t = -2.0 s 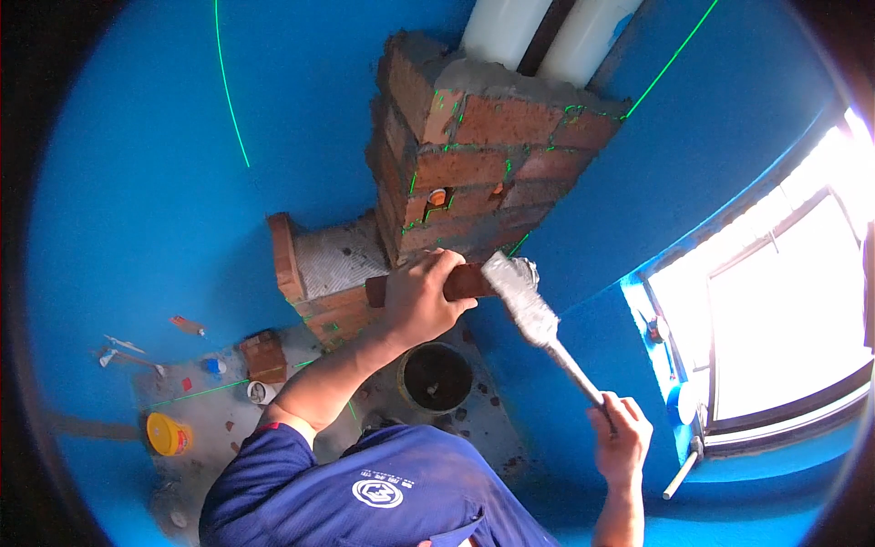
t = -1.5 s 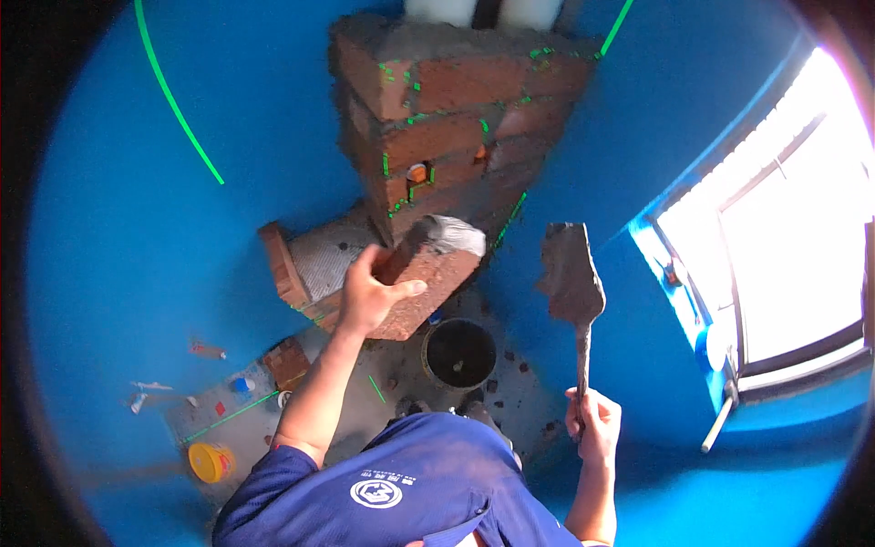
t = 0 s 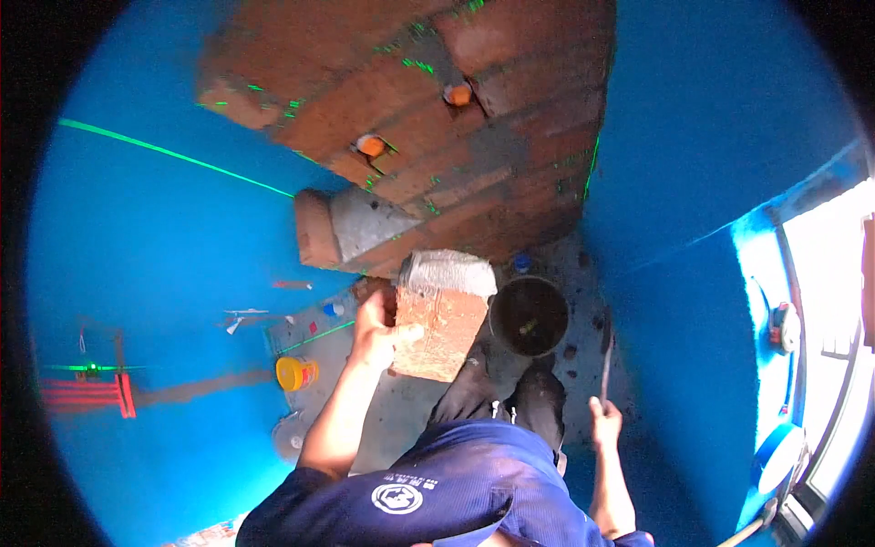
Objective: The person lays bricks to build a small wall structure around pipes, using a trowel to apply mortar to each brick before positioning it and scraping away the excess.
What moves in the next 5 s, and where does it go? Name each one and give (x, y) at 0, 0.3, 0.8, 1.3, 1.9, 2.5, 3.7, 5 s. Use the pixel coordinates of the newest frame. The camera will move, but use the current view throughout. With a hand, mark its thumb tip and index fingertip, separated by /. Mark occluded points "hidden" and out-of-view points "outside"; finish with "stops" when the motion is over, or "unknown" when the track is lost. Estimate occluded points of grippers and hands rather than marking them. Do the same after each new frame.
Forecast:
metal bricklaying trowel: (607, 353) (560, 241) (580, 149) (616, 160) (631, 324) (641, 350) (623, 293) (624, 281)
red clay brick: (440, 317) (411, 283) (353, 232) (370, 194) hidden hidden outside outside
left hand: (420, 325)/(410, 288) (334, 274)/(404, 223) (346, 142)/(425, 111) (363, 232)/(353, 166) unknown
right hand: (594, 399)/(594, 412) (532, 360)/(538, 361) (479, 343)/(477, 327) (467, 320)/(491, 243) (548, 381)/(558, 367) (551, 381)/(561, 373) (552, 351)/(560, 343) (570, 355)/(569, 356)

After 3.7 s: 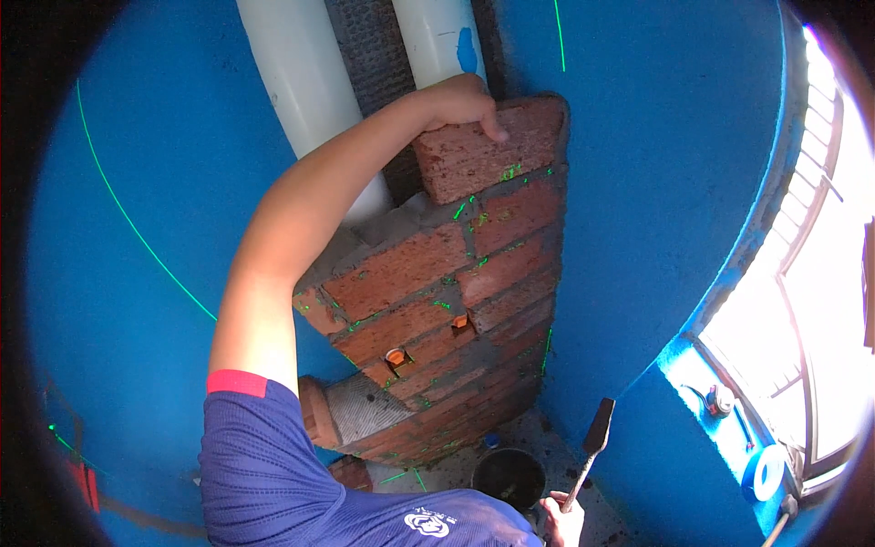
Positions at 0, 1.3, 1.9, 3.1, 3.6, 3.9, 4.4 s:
metal bricklaying trowel: (596, 439) (593, 430) (589, 293) (572, 75) (595, 150) (588, 175) (582, 223)
left hand: (504, 138)/(482, 117) (457, 84)/(432, 76) (474, 133)/(461, 117) stops
right hand: (549, 499)/(553, 492) (565, 494)/(563, 496) (608, 425)/(612, 396) (635, 157)/(626, 165) (635, 249)/(640, 231) (623, 276)/(630, 258) (608, 317)/(614, 299)

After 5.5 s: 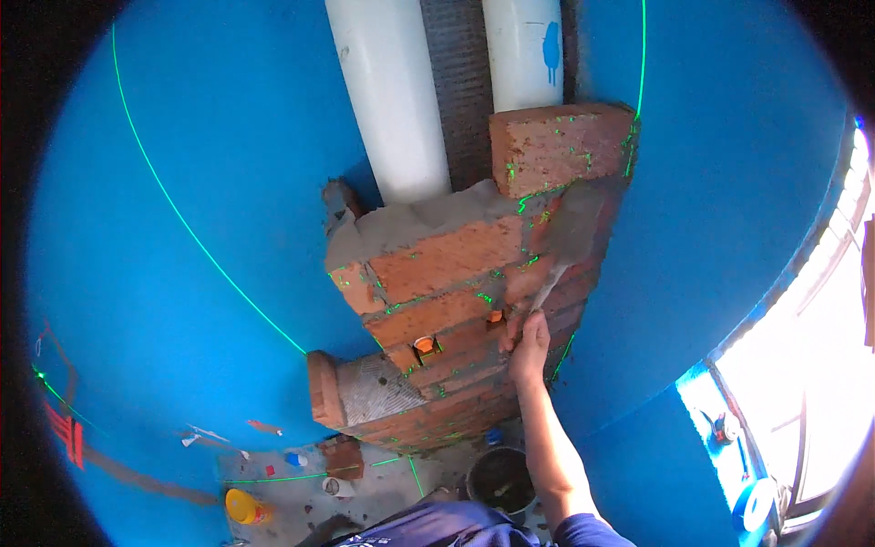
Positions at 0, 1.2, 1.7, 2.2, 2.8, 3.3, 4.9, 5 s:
metal bricklaying trowel: (570, 239) (474, 348) (509, 452) (427, 485) (424, 483) (440, 495) (399, 489) (406, 494)
red clay brick: (343, 458) (343, 458) (343, 458) (343, 458) (343, 458) (346, 456) (315, 489) (315, 493)
left hand: (361, 527)/(354, 526) (368, 507)/(367, 518) outside outside (346, 493)/(347, 493) (351, 466)/(334, 459) (309, 488)/(322, 484) (310, 494)/(318, 486)
right hand: (539, 315)/(520, 309) (486, 421)/(465, 415) (533, 506)/(533, 513) (466, 526)/(480, 528) (420, 523)/(429, 530) (430, 528)/(429, 528) (402, 530)/(413, 538) (410, 535)/(426, 544)

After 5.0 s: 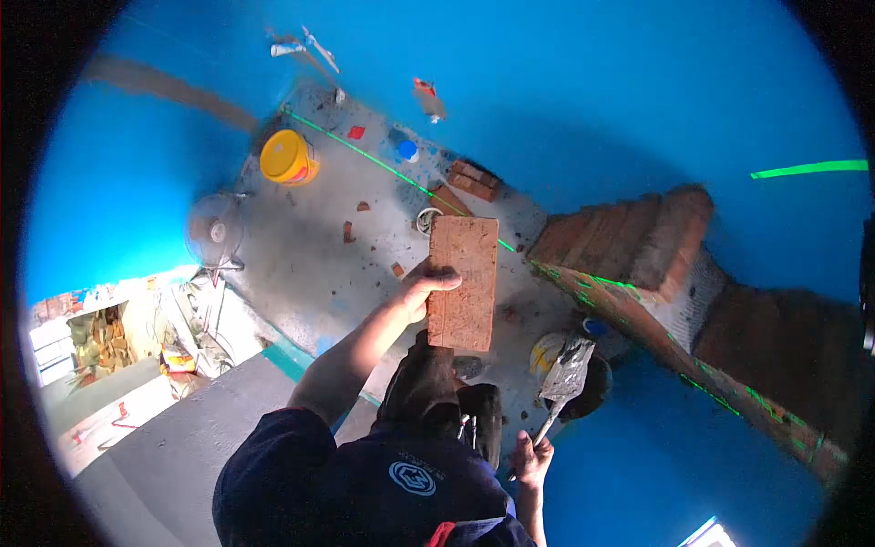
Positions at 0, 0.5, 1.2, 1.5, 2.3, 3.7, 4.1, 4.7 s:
metal bricklaying trowel: (565, 380) (599, 444) (634, 466) (647, 484) (556, 468) hidden (533, 364) (590, 441)
red clay brick: (463, 283) (548, 381) (644, 449) (676, 440) (637, 390) (517, 404) (521, 408) (583, 445)
left hand: (459, 281)/(464, 262) (518, 393)/(504, 364) (620, 465)/(631, 442) (649, 460)/(671, 430) (610, 388)/(648, 355) (481, 402)/(484, 386) (487, 407)/(490, 375) (549, 427)/(581, 416)
right hand: (523, 432)/(525, 452) (546, 496)/(528, 493) (553, 507)/(563, 505) (555, 517)/(573, 515) (499, 486)/(498, 486) (526, 366)/(526, 365) (525, 375)/(525, 373) (559, 480)/(538, 478)

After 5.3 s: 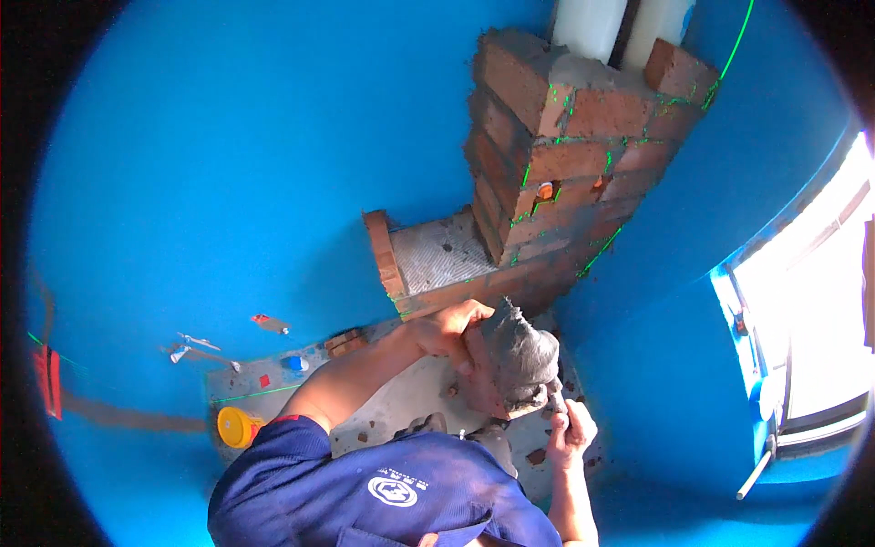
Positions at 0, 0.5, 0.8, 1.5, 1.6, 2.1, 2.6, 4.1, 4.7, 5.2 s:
metal bricklaying trowel: (541, 366) (589, 370) (565, 360) (646, 312) (624, 302) (560, 341) (535, 293) (637, 369) (596, 362) (591, 355)
red clay brick: (495, 369) (508, 349) (517, 351) (541, 285) (542, 279) (528, 267) (500, 280) (595, 45) (601, 56) (600, 57)
left hand: (467, 380)/(496, 351) (474, 357)/(516, 317) (482, 357)/(523, 314) (503, 301)/(521, 265) (512, 298)/(519, 260) (500, 285)/(503, 253) (497, 297)/(482, 262) (619, 45)/(598, 22) (629, 60)/(602, 29) (631, 59)/(606, 28)
right hand: (557, 413)/(561, 404) (596, 428)/(596, 421) (598, 411)/(602, 398) (593, 410)/(602, 390) (585, 400)/(587, 388) (555, 406)/(568, 388) (525, 383)/(537, 367) (607, 420)/(615, 415) (561, 409)/(567, 408) (554, 403)/(561, 399)

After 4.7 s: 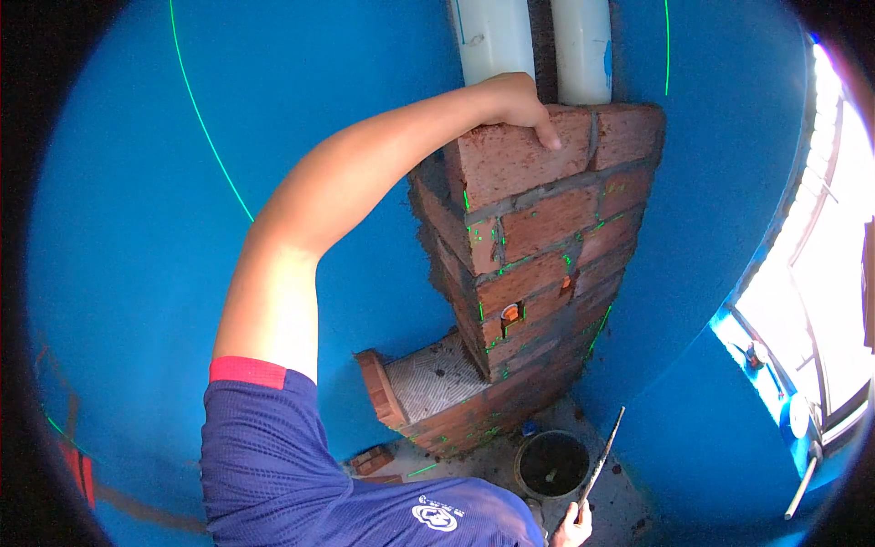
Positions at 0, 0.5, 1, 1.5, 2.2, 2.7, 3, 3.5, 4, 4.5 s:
metal bricklaying trowel: (606, 451) (600, 445) (604, 437) (601, 438) (608, 436) (608, 421) (611, 395) (622, 74) (571, 100) (631, 159)
left hand: (550, 150)/(519, 121) (553, 147)/(523, 119) (550, 149)/(522, 129) (552, 155)/(521, 128) (510, 153)/(493, 138) (512, 154)/(505, 137) (507, 154)/(499, 136) (513, 153)/(504, 139) (493, 146)/(482, 133) (492, 143)/(480, 135)
right hand: (574, 504)/(583, 500) (568, 498)/(576, 492) (574, 494)/(582, 487) (574, 494)/(582, 490) (576, 493)/(584, 485) (573, 486)/(578, 478) (579, 471)/(581, 461) (691, 208)/(673, 200) (693, 159)/(672, 136) (672, 279)/(678, 260)

